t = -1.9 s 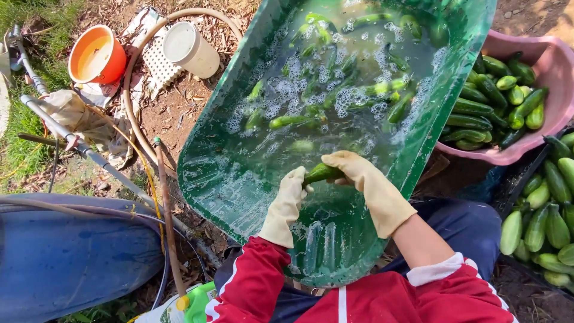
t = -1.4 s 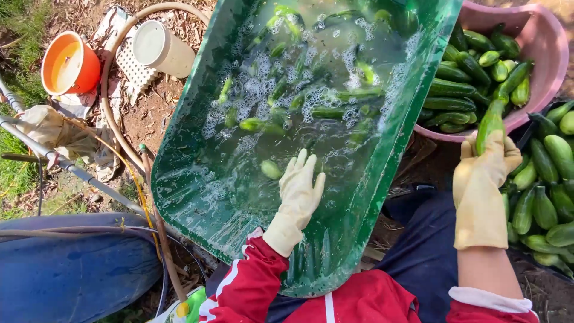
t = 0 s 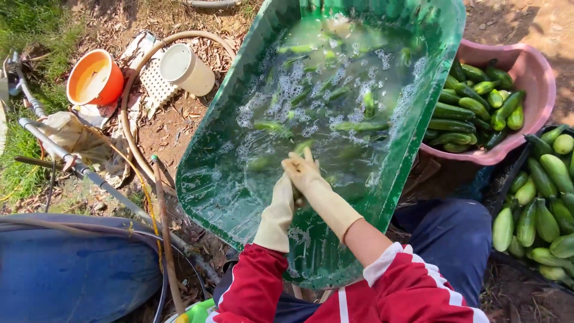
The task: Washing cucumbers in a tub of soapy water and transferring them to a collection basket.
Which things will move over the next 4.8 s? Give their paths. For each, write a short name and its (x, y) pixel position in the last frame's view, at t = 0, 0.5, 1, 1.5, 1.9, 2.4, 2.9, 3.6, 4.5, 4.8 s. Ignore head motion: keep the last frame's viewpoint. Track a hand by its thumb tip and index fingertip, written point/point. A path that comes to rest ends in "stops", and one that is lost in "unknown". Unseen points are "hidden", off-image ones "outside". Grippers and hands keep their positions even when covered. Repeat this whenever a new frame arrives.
dark green cucumber: (297, 184) (297, 177) (290, 172) (290, 162) (397, 106) (501, 114) hidden hidden hidden hidden
long green cucumber: hidden hidden hidden hidden hidden (315, 156) (311, 167) (297, 172) (289, 165) (295, 164)
left hand: (293, 170)/(301, 177) (287, 169)/(298, 176) (281, 173)/(296, 179) (289, 165)/(293, 173) (323, 155)/(315, 136) (306, 187)/(291, 164) (308, 160)/(304, 158) (291, 170)/(308, 181) (288, 154)/(303, 165) (291, 160)/(301, 176)
right hand: (285, 163)/(287, 163) (322, 145)/(326, 145) (331, 157)/(331, 150) (284, 175)/(290, 156) (387, 120)/(394, 114) (503, 98)/(505, 107) (329, 188)/(331, 177) (282, 167)/(293, 172) (287, 171)/(286, 161) (288, 173)/(309, 153)

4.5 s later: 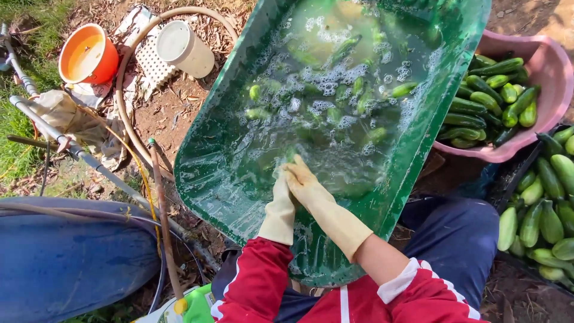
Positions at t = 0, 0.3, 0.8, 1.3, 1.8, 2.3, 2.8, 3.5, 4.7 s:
long green cucumber: (291, 167) (297, 166) (285, 182) (372, 127) (496, 127) (501, 88) stops
dark tapered cucumber: hidden hidden hidden hidden (317, 145) (300, 173) (299, 164) (297, 183) (312, 178)
left hand: (290, 156)/(305, 167) (294, 162)/(303, 178) (280, 175)/(278, 178) (310, 145)/(311, 141) (320, 152)/(310, 137) (289, 164)/(304, 178) (299, 157)/(306, 176) (287, 164)/(301, 171) (305, 178)/(301, 178)
right hand: (289, 173)/(288, 162) (290, 175)/(312, 154) (323, 158)/(331, 154) (395, 133)/(395, 115) (516, 132)/(500, 137) (328, 162)/(330, 159) (286, 170)/(292, 150) (325, 174)/(329, 176) (312, 161)/(321, 170)

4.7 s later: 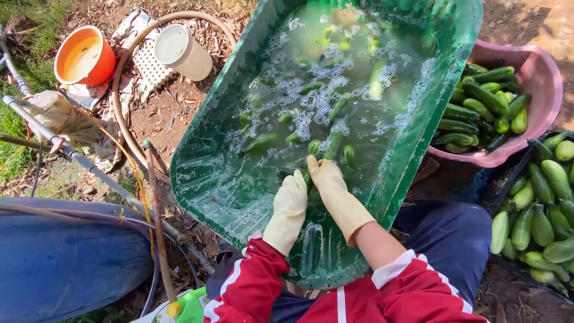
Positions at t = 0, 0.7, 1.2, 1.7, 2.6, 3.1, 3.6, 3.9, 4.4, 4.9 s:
dark tapered cucumber: (305, 179) (338, 156) (453, 163) hidden hidden hidden hidden hidden hidden hidden
slender green cucumber: hidden hidden (340, 134) (304, 158) (315, 183) (303, 174) (293, 180) (325, 154) (481, 165) (496, 120)
light green cucumber: hidden hidden hidden hidden (363, 160) (363, 160) (363, 160) (363, 160) (363, 160) (332, 151)
left hand: (298, 179)/(294, 179) (331, 144)/(330, 142) (340, 156)/(326, 136) (287, 159)/(306, 170) (313, 172)/(332, 199) (285, 168)/(280, 173) (294, 158)/(300, 167) (298, 157)/(307, 161) (309, 184)/(323, 160) (320, 166)/(316, 152)
right hand: (306, 162)/(315, 171) (339, 159)/(335, 159) (455, 148)/(448, 158) (357, 159)/(355, 149) (307, 156)/(324, 142) (316, 159)/(316, 167) (306, 194)/(306, 180) (336, 177)/(339, 165) (478, 158)/(469, 168) (356, 152)/(355, 155)

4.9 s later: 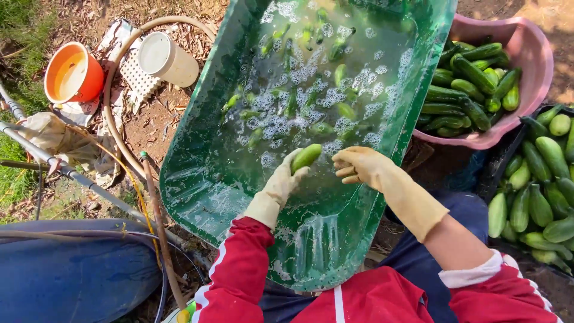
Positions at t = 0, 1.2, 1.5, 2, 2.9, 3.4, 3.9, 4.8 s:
light green cucumber: (306, 157) (288, 171) (288, 168) (475, 151) (501, 55) stops
short green cucumber: hidden hidden hidden (279, 160) (281, 186) (288, 192) (283, 194) (310, 167)
left hand: (305, 168)/(301, 154) (277, 166)/(268, 168) (262, 163)/(268, 167) (283, 172)/(287, 178) (277, 167)/(287, 179) (281, 172)/(298, 186) (288, 180)/(285, 177) (297, 144)/(303, 135)
right hand: (339, 150)/(341, 154) (288, 177)/(304, 175) (305, 180)/(310, 154) (483, 141)/(475, 150) (295, 173)/(298, 171) (283, 175)/(292, 168) (296, 169)/(296, 157) (301, 156)/(295, 146)

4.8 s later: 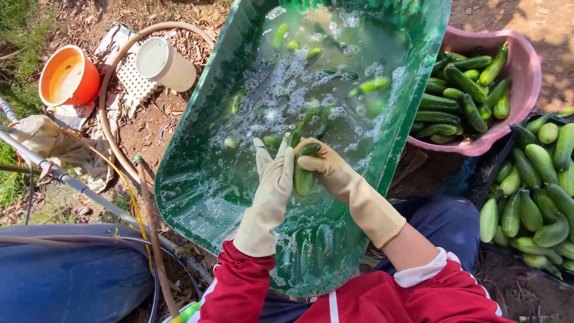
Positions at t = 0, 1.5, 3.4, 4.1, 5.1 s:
dark green cucumber: hidden (278, 181) (318, 150) (466, 139) hidden
left hand: (291, 149)/(297, 141) (287, 185)/(288, 173) (255, 143)/(254, 129) (264, 213)/(252, 203) (298, 158)/(301, 158)
right hand: (295, 161)/(289, 151) (321, 132)/(319, 133) (300, 156)/(308, 154) (490, 113)/(481, 121) (314, 144)/(319, 129)

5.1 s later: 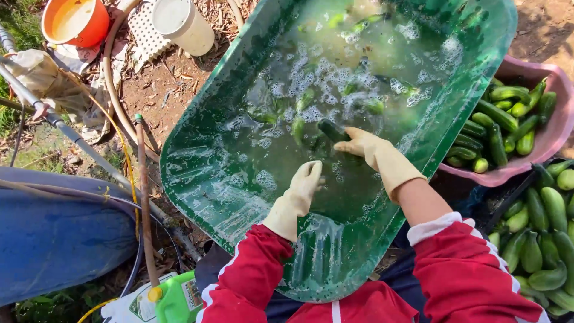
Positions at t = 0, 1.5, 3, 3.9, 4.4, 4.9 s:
dark green cucumber: (334, 133) (283, 170) (360, 140) (478, 130) hidden hidden
thick green cucumber: hidden hidden (384, 142) (488, 111) hidden hidden
small green cucumber: hidden hidden hidden hidden (303, 151) (292, 183)
left hand: (322, 163)/(322, 163) (291, 165)/(284, 174) (351, 160)/(342, 132) (326, 189)/(314, 181) (313, 156)/(295, 140) (294, 166)/(296, 175)
right hand: (337, 149)/(344, 134) (326, 154)/(332, 152) (385, 148)/(373, 145) (484, 111)/(481, 113) (492, 60)/(493, 56) (305, 140)/(311, 124)

